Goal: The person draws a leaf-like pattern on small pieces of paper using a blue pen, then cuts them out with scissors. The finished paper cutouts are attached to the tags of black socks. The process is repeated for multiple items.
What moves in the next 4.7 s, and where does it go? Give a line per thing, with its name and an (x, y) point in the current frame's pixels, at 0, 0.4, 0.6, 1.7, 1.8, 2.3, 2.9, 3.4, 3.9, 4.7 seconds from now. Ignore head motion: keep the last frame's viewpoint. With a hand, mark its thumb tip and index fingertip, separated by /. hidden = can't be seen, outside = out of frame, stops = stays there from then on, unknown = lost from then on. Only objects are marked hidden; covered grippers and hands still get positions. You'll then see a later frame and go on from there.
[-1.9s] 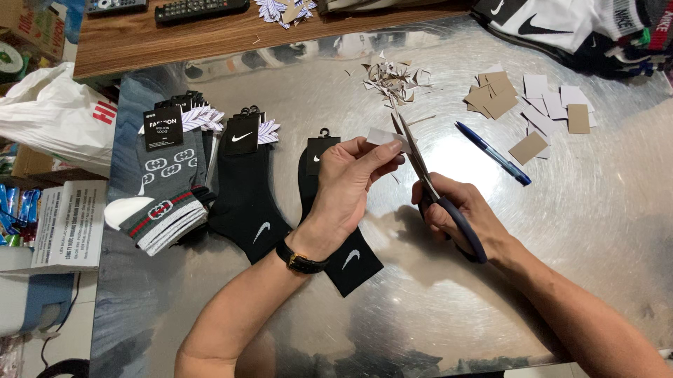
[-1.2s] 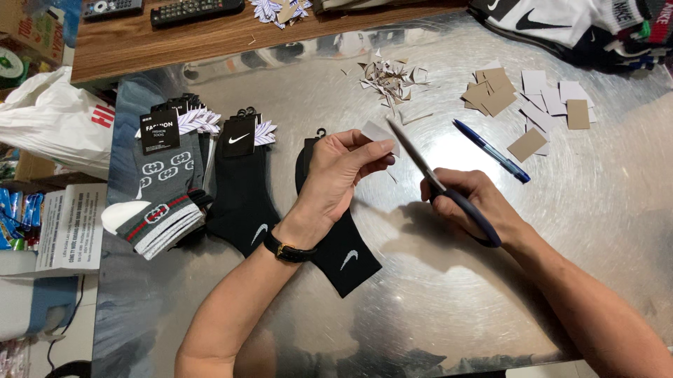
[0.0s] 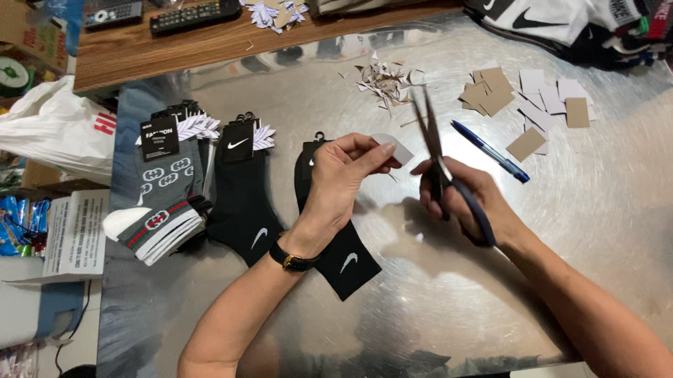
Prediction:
dark-handled scissors: (442, 173) (431, 185) (430, 187) (435, 189) (435, 189) (437, 188) (438, 190) (442, 191) (449, 193) (443, 216)
small white paper piece: (394, 148) (386, 139) (388, 142) (391, 144) (391, 145) (392, 145) (406, 163) (403, 167) (400, 174) (335, 112)
left hand: (387, 151)/(389, 150) (379, 143)/(378, 135) (382, 146)/(379, 137) (386, 148)/(386, 139) (386, 147)/(386, 138) (382, 143)/(386, 140) (401, 163)/(404, 161) (400, 163)/(403, 161) (398, 171)/(399, 168) (329, 107)/(334, 103)
right hand: (440, 190)/(417, 175) (438, 216)/(405, 193) (437, 216)/(405, 196) (440, 218)/(431, 211) (441, 220)/(432, 211) (438, 217)/(434, 211) (447, 216)/(431, 210) (451, 220)/(438, 214) (459, 222)/(449, 216) (446, 232)/(439, 208)

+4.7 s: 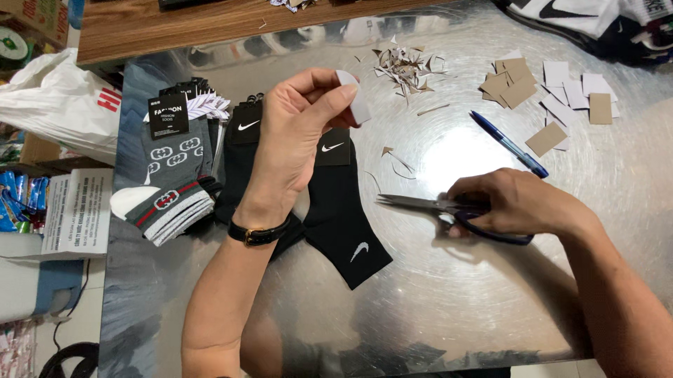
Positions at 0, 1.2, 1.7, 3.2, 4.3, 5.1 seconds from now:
dark-handled scissors: (452, 210) (483, 133) (490, 138) (449, 183) (452, 183) (456, 182)
small white paper piece: (353, 97) (422, 149) (436, 159) (417, 138) stops
left hand: (348, 91)/(353, 87) (411, 160)/(419, 143) (435, 176)/(439, 157) (412, 145)/(417, 140) stops
right hand: (455, 226)/(449, 202) (474, 147)/(463, 133) (449, 164)/(461, 138) (455, 205)/(413, 168) (460, 202)/(431, 198) (462, 211)/(453, 206)

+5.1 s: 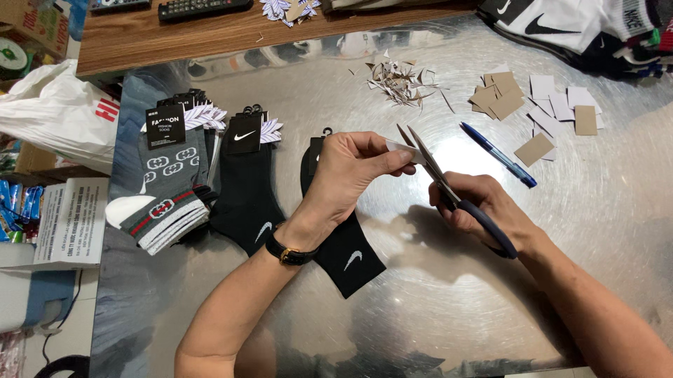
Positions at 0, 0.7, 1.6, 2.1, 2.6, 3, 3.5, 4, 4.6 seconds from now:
dark-handled scissors: (447, 191) (450, 191) (597, 189) stops
blue pen: (497, 154) (497, 154) (497, 154) (497, 154) (497, 154) (497, 154) (467, 141) (484, 143) (471, 170)
small white paper piece: (406, 151) (403, 155) (344, 94) (400, 136) (432, 179) (435, 194) (425, 192) (414, 191) (413, 196)
left hand: (405, 156)/(407, 153) (403, 157)/(398, 162) (355, 100)/(355, 85) (409, 142)/(407, 134) (435, 192)/(429, 183) (428, 194)/(434, 188) (411, 203)/(404, 214) (419, 242)/(415, 201) (423, 254)/(414, 209)
right hand: (453, 220)/(445, 215) (451, 216)/(446, 212) (446, 225)/(430, 207) (514, 363)/(508, 336) (443, 198)/(447, 182) (456, 180)/(447, 183) (465, 140)/(478, 147) (492, 150)/(471, 138) (473, 166)/(457, 187)

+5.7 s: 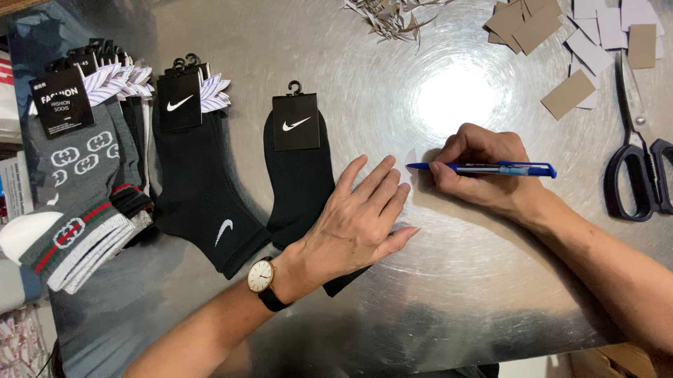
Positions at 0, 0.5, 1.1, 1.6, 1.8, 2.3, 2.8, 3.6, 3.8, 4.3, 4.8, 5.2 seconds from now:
blue pen: (482, 168) (484, 165) (487, 163) (495, 152) (493, 153) (493, 156) (494, 163) (495, 174) (494, 175) (489, 181) (485, 168) (482, 170)
left hand: (414, 233)/(402, 187) (414, 233)/(403, 188) (413, 232)/(402, 188) (410, 233)/(401, 187) (410, 232)/(403, 184) (408, 232)/(400, 186) (407, 229)/(397, 185) (399, 227)/(394, 187) (399, 225)/(396, 186) (398, 226)/(395, 186) (394, 223)/(395, 185) (393, 222)/(396, 186)
right hand: (435, 172)/(447, 167) (436, 165)/(447, 157) (438, 158)/(453, 154) (445, 149)/(458, 151) (442, 151)/(455, 151) (437, 156)/(450, 156) (440, 164)/(452, 163) (437, 178)/(452, 178) (434, 183)/(452, 183) (430, 191)/(449, 189) (435, 173)/(445, 169) (432, 174)/(445, 172)

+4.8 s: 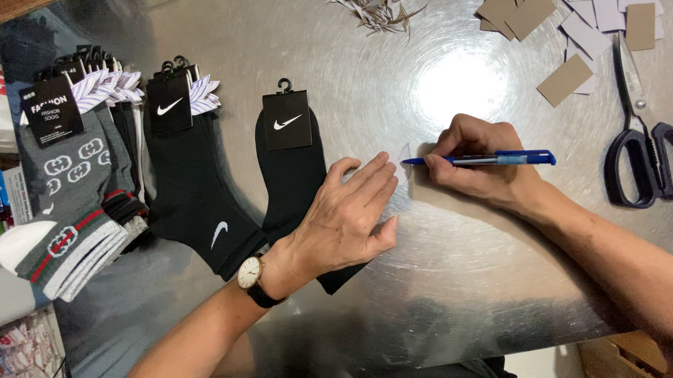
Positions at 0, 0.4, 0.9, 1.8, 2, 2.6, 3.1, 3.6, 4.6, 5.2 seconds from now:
right hand: (432, 167)/(443, 162) (429, 168)/(442, 165) (432, 178)/(442, 179) (431, 172)/(447, 169) (432, 171)/(446, 168) (432, 167)/(446, 164) (431, 157)/(440, 154) (432, 151)/(441, 149) (427, 158)/(439, 156) (425, 175)/(437, 170)

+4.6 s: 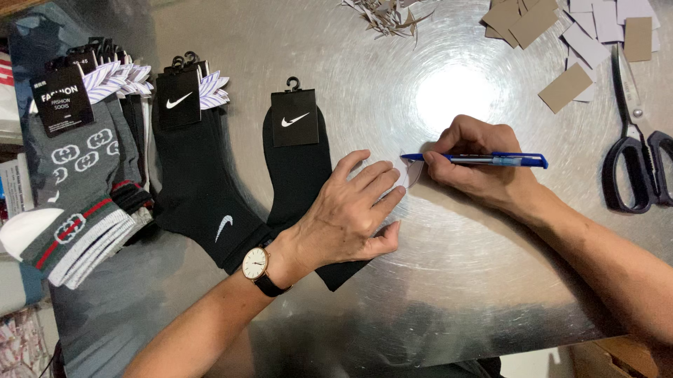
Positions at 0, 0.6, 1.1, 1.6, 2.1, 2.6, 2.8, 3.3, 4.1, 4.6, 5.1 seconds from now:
blue pen: (474, 159) (470, 168) (471, 171) (475, 172) (481, 168) (473, 173) (473, 171) (471, 164) stops
left hand: (395, 223)/(401, 190) (393, 222)/(399, 190) (377, 219)/(392, 186) (370, 220)/(393, 176) (372, 224)/(396, 186) (377, 226)/(398, 186) (376, 227)/(397, 185) (375, 225)/(398, 186) (376, 222)/(400, 185) stops
right hand: (429, 161)/(440, 159) (426, 177)/(438, 172) (424, 185)/(438, 179) (430, 191)/(444, 187) (431, 181)/(440, 176) (423, 188)/(430, 181) (422, 186)/(431, 178) (424, 171)/(431, 165) (427, 185)/(439, 179) (426, 179)/(436, 173) (425, 179)/(433, 171)

